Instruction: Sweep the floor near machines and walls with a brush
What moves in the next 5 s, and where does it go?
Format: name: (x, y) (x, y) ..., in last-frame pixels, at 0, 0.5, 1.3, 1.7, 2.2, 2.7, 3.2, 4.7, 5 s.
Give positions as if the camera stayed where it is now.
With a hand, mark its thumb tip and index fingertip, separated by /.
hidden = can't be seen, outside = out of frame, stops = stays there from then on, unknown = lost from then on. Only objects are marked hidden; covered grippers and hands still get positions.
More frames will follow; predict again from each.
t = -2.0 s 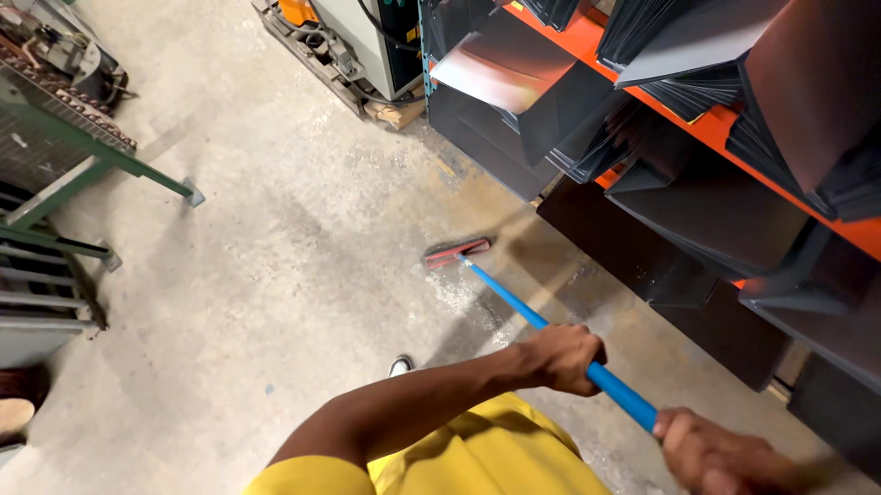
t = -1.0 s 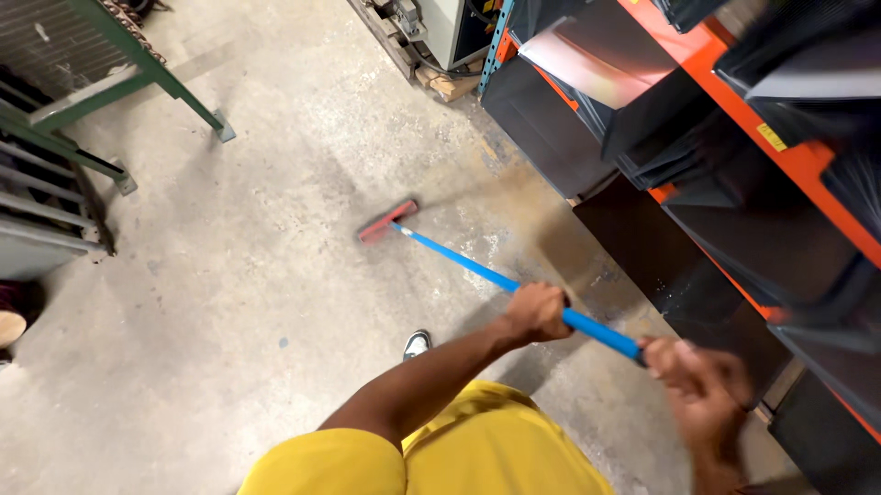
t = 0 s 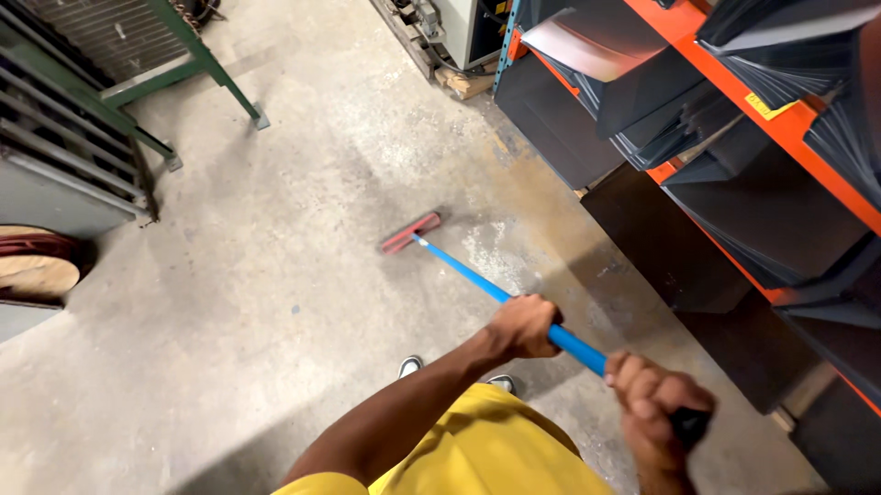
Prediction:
push broom with blue handle and red head: (479, 281) (373, 286) (520, 412) (482, 434) (412, 409) (512, 472) outside (710, 476) (718, 449)
left hand: (557, 336)/(545, 341) (452, 333)/(444, 335) (607, 437)/(595, 441) (538, 438)/(519, 448) (481, 419)/(477, 406) (605, 491)/outside outside outside outside
right hand: (633, 405)/(657, 421) (490, 357)/(495, 382) outside outside (551, 469)/outside outside outside outside outside

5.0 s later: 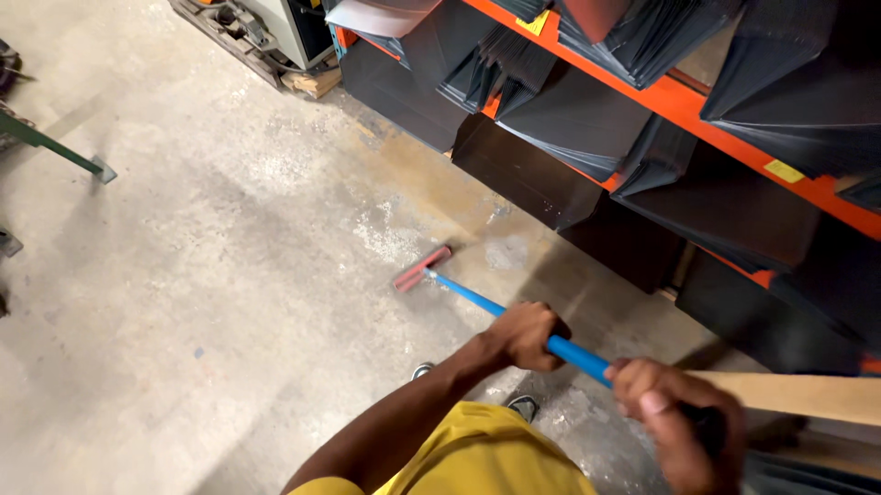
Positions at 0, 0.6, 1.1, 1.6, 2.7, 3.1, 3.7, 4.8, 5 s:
push broom with blue handle and red head: (479, 300) (510, 273) (630, 346) (618, 319) (762, 402) (654, 361) (671, 377) (767, 405) (687, 402)
left hand: (554, 357)/(544, 352) (552, 330)/(551, 331) (724, 374)/(707, 380) (706, 385)/(688, 387) outside (761, 431)/(746, 436) (753, 429)/(742, 434) (849, 379)/(806, 385) (761, 385)/(719, 411)
right hand: (651, 397)/(642, 431) (617, 366)/(619, 384) outside (873, 453)/(873, 474) outside outside outside (736, 426)/(709, 389) (642, 403)/(635, 401)

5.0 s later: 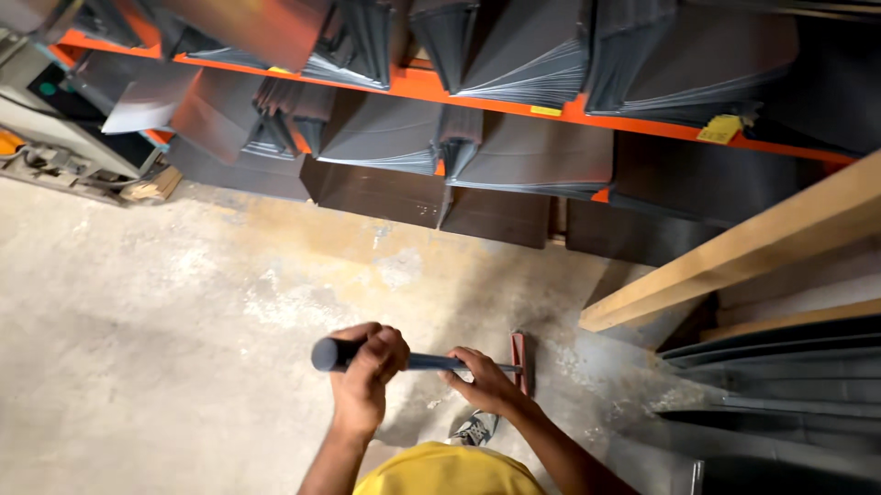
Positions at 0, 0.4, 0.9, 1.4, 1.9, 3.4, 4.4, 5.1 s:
push broom with blue handle and red head: (432, 362) (375, 391) (282, 384) (253, 325) (207, 278) (134, 218) (73, 207) outside
left hand: (391, 335)/(376, 373) (294, 389)/(270, 425) (108, 404)/(99, 431) (132, 312)/(116, 336) (94, 253)/(65, 265) outside outside outside
right hand: (440, 372)/(446, 370) (415, 386)/(420, 391) (362, 371)/(374, 382) (314, 339)/(311, 341) (269, 294)/(277, 304) (169, 262)/(175, 272) (124, 259)/(137, 267) outside

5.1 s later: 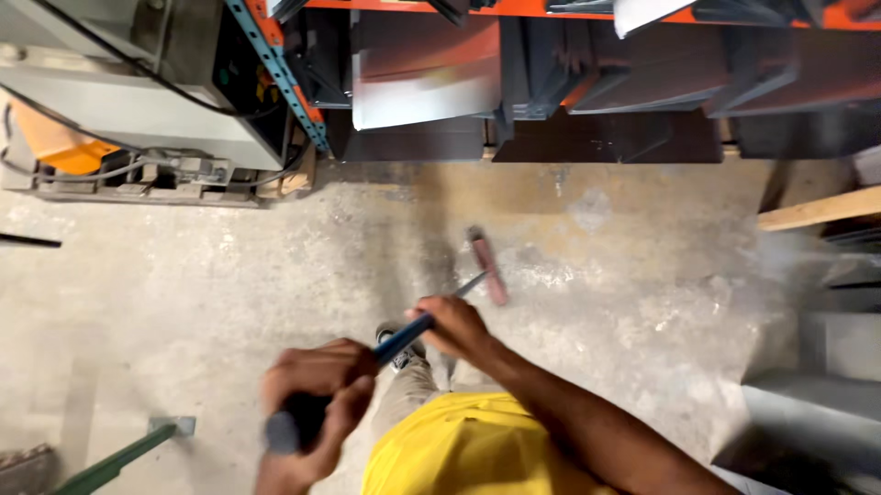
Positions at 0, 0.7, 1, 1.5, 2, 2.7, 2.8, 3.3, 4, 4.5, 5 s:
push broom with blue handle and red head: (416, 327) (566, 348) (587, 353) (501, 338) (568, 371) (288, 318) (224, 326) (292, 357) (220, 351) (178, 362) (317, 275)
left hand: (373, 374)/(334, 426) (562, 394)/(554, 421) (595, 404)/(573, 428) (514, 377)/(470, 414) (564, 409)/(551, 430) (139, 323)/(99, 363) (31, 344)/outside (119, 438)/(100, 477) (34, 430)/(10, 470) outside (210, 426)/(184, 456)
right hand: (409, 314)/(424, 331) (538, 330)/(560, 346) (562, 331)/(569, 343) (462, 320)/(474, 335) (549, 353)/(560, 369) (337, 312)/(340, 320) (279, 320)/(281, 334) (347, 342)/(342, 343) (275, 327)/(269, 336) (254, 330)/(232, 330) (327, 296)/(326, 292)

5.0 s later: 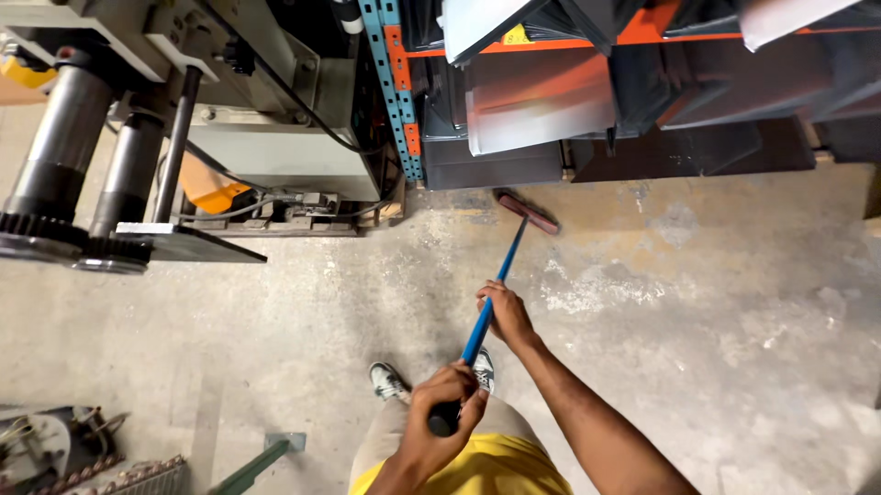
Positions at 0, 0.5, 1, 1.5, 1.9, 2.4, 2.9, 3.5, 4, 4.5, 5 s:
push broom with blue handle and red head: (501, 274) (322, 311) (352, 325) (447, 318) (321, 329) (397, 379) (458, 356) (209, 320) (361, 386) (331, 381) (64, 339)
left hand: (485, 388)/(466, 414) (172, 423)/(152, 459) (208, 462)/(192, 479) (347, 391)/(319, 411) (181, 363)/(164, 399) (311, 435)/(298, 450) (345, 401)/(325, 412) outside (198, 442)/(182, 447) (142, 405)/(150, 415) outside
right hand: (478, 301)/(475, 297) (326, 326)/(342, 340) (361, 335)/(366, 336) (429, 326)/(436, 332) (331, 339)/(342, 341) (417, 353)/(420, 367) (437, 361)/(433, 361) (245, 329)/(242, 341) (351, 374)/(350, 395) (333, 367)/(334, 367) (135, 339)/(131, 337)

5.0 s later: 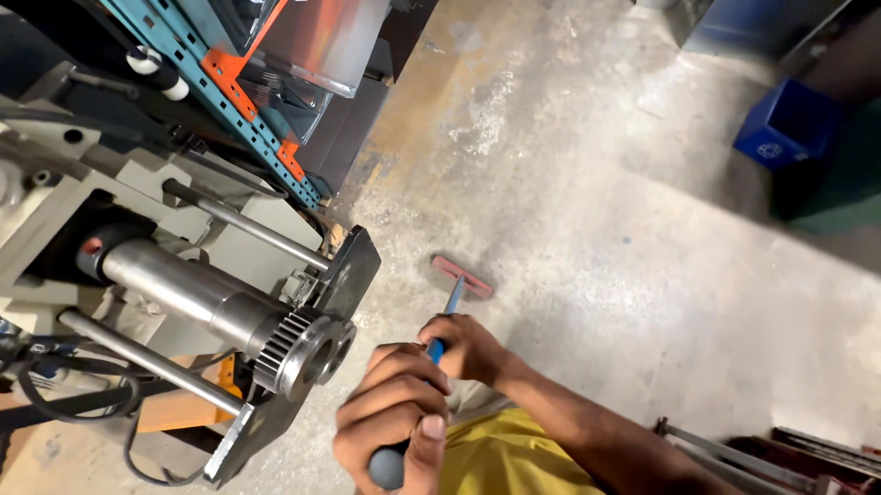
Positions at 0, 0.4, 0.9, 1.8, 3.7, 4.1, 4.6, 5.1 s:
push broom with blue handle and red head: (452, 304) (512, 275) (539, 279) (361, 433) (354, 491) (361, 491) outside outside
left hand: (439, 410)/(438, 436) (539, 388)/(520, 419) (505, 369)/(512, 377) outside outside outside outside outside
right hand: (430, 351)/(429, 351) (478, 322)/(506, 328) (504, 317)/(517, 325) (358, 459)/(387, 462) (344, 484)/outside (345, 482)/(361, 490) outside outside

